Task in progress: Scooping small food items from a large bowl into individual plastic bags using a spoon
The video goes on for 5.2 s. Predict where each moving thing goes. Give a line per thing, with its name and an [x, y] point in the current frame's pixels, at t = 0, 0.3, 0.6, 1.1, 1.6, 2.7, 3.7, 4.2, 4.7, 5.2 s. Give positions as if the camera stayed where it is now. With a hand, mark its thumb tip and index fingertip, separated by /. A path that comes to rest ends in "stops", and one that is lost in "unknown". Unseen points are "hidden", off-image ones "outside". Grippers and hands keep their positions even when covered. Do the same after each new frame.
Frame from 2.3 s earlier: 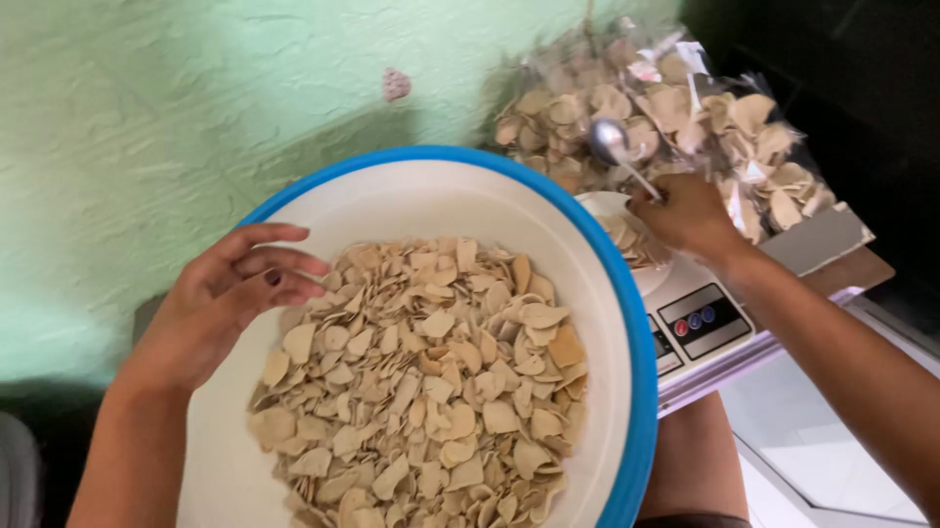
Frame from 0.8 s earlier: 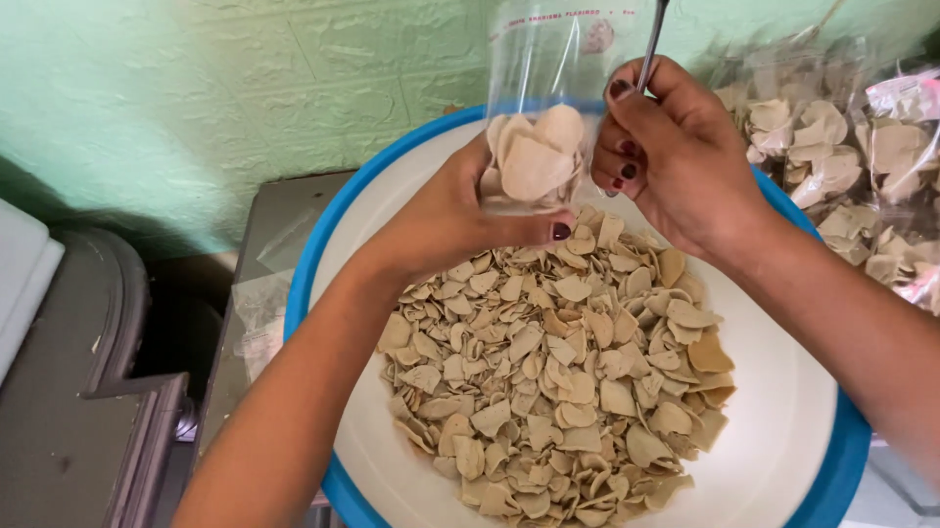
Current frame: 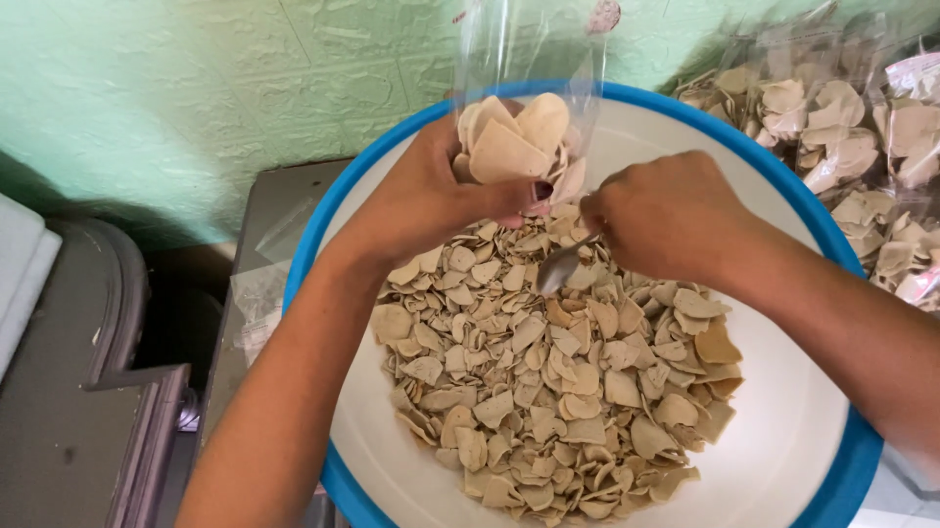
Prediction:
metal spoon: [582, 246] [638, 251] [630, 276] [619, 306] [607, 328] [603, 332] [621, 161] [634, 39] outside [893, 170]
clear plastic bag of chips: [521, 117] [523, 118] [523, 124] [522, 123] [523, 125] [524, 129] [552, 167] [559, 162] outside [845, 249]
left hand: [540, 194]/[536, 141] [538, 200]/[537, 137] [537, 197]/[539, 137] [529, 202]/[536, 141] [538, 201]/[540, 135] [529, 213]/[532, 154] [549, 245]/[561, 180] [561, 239]/[570, 158] [540, 222]/[553, 158] [509, 213]/[528, 172]
right hand: [623, 227]/[612, 235] [715, 214]/[695, 224] [685, 234]/[680, 255] [655, 265]/[628, 289] [641, 291]/[623, 310] [633, 300]/[622, 314] unknown

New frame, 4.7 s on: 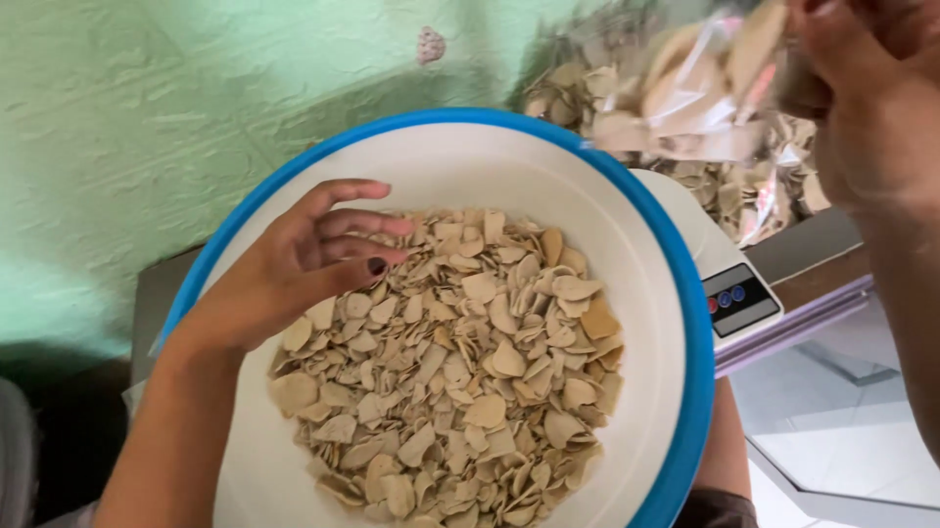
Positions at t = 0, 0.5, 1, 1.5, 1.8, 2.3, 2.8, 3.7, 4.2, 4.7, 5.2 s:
metal spoon: [869, 12] [704, 124] [652, 144] [769, 95] [824, 83] [692, 146] [693, 120] [357, 71] [464, 261] [486, 287] [482, 311]
clear plastic bag of chips: [698, 85] [688, 200] [665, 208] [661, 213] [661, 213] [663, 211] [661, 182] [301, 169] [292, 161] [338, 197] [341, 197]
left hand: [373, 261]/[386, 195] [360, 255]/[377, 210] [351, 258]/[366, 217] [351, 262]/[367, 220] [352, 261]/[367, 221] [361, 259]/[373, 218] [359, 259]/[373, 216] [356, 239]/[341, 171] [334, 236]/[314, 152] [358, 259]/[354, 202] [363, 259]/[361, 193]
right hand: [809, 7]/[814, 31] [704, 168]/[689, 175] [677, 168]/[661, 168] [783, 137]/[756, 136] [823, 118]/[799, 116] [678, 175]/[674, 182] [684, 162]/[689, 172] [363, 132]/[360, 145] [499, 241]/[500, 251] [508, 262]/[509, 269] [499, 289]/[505, 297]

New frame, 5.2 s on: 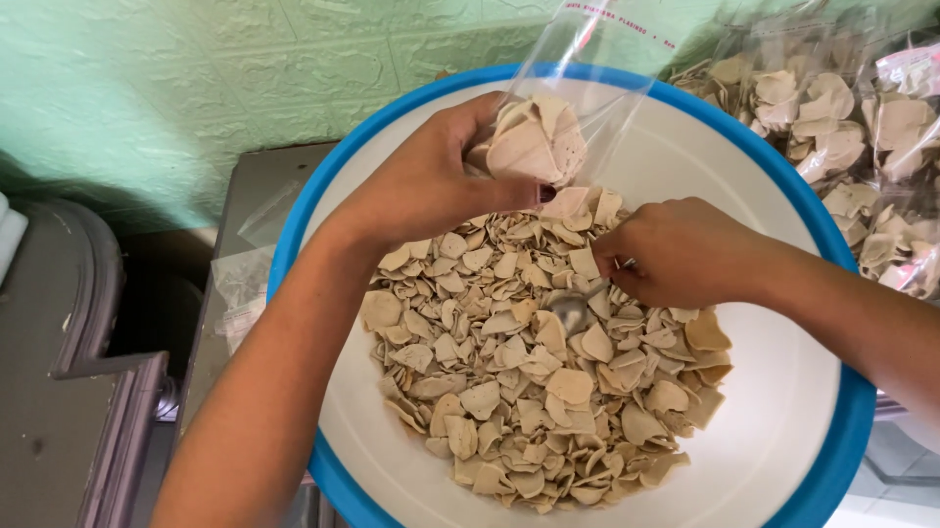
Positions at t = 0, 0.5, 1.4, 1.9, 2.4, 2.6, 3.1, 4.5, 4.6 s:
metal spoon: [596, 289] [608, 313] [739, 141] outside [621, 24] [652, 23] outside [886, 154] [885, 154]
clear plastic bag of chips: [549, 125] [548, 120] [554, 169] [558, 161] [533, 112] [544, 118] outside [785, 248] [785, 248]
left hand: [540, 197]/[553, 129] [540, 196]/[549, 119] [543, 239]/[556, 177] [543, 227]/[558, 161] [553, 169]/[544, 59] [557, 187]/[548, 62] [529, 169]/[533, 86] [486, 172]/[500, 130] [488, 168]/[500, 130]
right hand: [624, 272]/[626, 281] [630, 290]/[629, 303] [803, 109]/[816, 126] [740, 15]/[745, 11] [568, 126]/[580, 64] [578, 106]/[576, 100] outside [864, 189]/[851, 188] [862, 190]/[851, 190]

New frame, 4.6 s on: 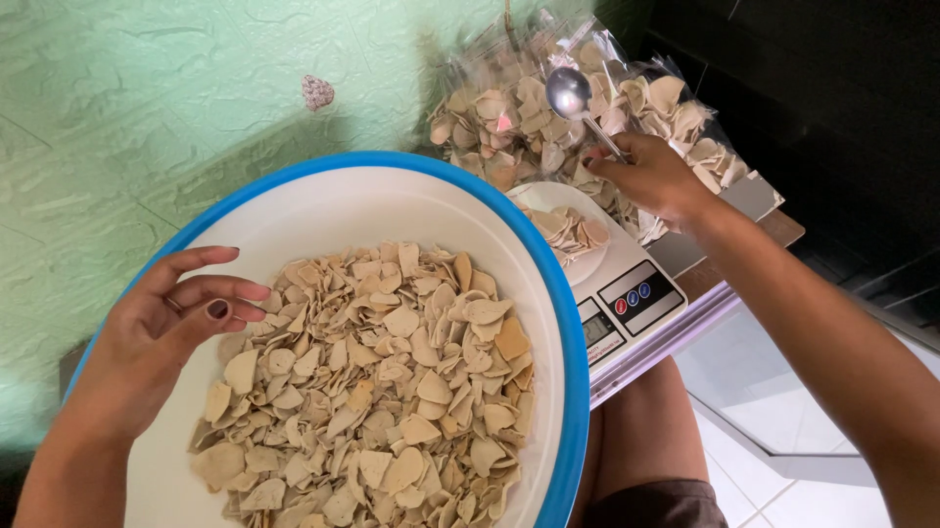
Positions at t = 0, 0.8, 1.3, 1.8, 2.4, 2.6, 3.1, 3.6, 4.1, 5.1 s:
metal spoon: [592, 126] [580, 148] [581, 131] [668, 14] [591, 77] [588, 66] [663, 31] [254, 298] [293, 298] [282, 241]
clear plastic bag of chips: [567, 229] [568, 227] [559, 201] [606, 86] [574, 131] [559, 135] stops
left hand: [226, 304]/[235, 258] [229, 307]/[237, 260] [234, 313]/[242, 266] [232, 313]/[242, 270] [234, 316]/[243, 272] [233, 312]/[243, 271] [225, 309]/[230, 266] outside outside outside
right hand: [589, 162]/[590, 161] [568, 180]/[578, 186] [579, 167]/[570, 174] [661, 45]/[651, 45] [608, 103]/[607, 101] [615, 98]/[605, 84] [653, 51]/[663, 64] [294, 281]/[292, 275] [327, 290]/[320, 284] [313, 246]/[318, 249]

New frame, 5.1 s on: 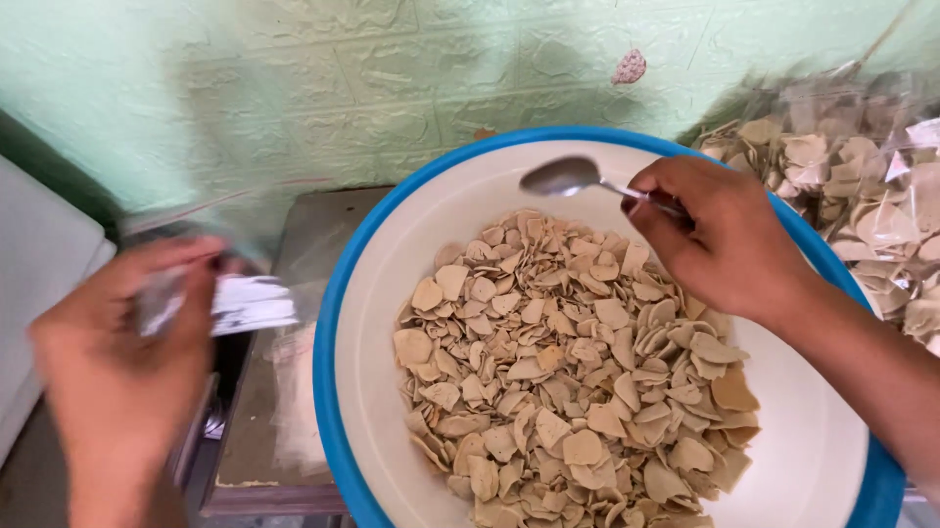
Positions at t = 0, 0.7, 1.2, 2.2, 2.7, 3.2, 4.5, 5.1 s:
metal spoon: [609, 188] [627, 200] [634, 192] [600, 230] [609, 227] [592, 236] [564, 219] [610, 236]
clear plastic bag with red print: [220, 293] [575, 251] [563, 252] [552, 292] [555, 249] [558, 240] [569, 294] [587, 267]
left hand: [205, 260]/[211, 247] [561, 288]/[572, 204] [548, 278]/[568, 192] [544, 273]/[548, 193] [531, 303]/[545, 203] [556, 303]/[540, 211] [580, 338]/[573, 255] [579, 333]/[575, 234]
right hand: [639, 206]/[636, 210] [607, 255]/[618, 260] [610, 237]/[617, 245] [597, 250]/[589, 256] [599, 249]/[603, 255] [598, 253]/[611, 263] [586, 264]/[571, 271] [647, 235]/[647, 238]

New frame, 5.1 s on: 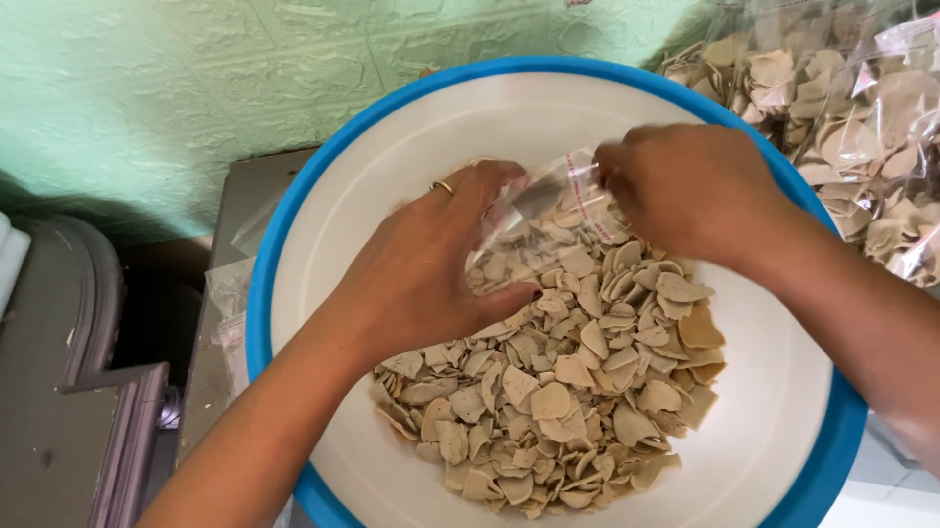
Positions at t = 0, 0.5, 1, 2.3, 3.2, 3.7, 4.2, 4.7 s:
metal spoon: [570, 182] [560, 296] [553, 354] [575, 253] [544, 233] [545, 146] [679, 11] [527, 133]
clear plastic bag with red print: [540, 217] [543, 222] [535, 223] [473, 213] [506, 253] [495, 189] [477, 155] [482, 180]
left hand: [537, 292]/[525, 180] [526, 293]/[521, 186] [523, 293]/[517, 184] [463, 279]/[449, 183] [507, 323]/[503, 223] [511, 264]/[483, 174] [515, 232]/[458, 137] [533, 265]/[450, 176]
right hand: [609, 176]/[610, 181] [588, 257]/[594, 266] [584, 324]/[594, 336] [587, 219]/[640, 247] [577, 204]/[599, 228] [617, 131]/[589, 131] [650, 72]/[648, 79] [531, 224]/[531, 222]

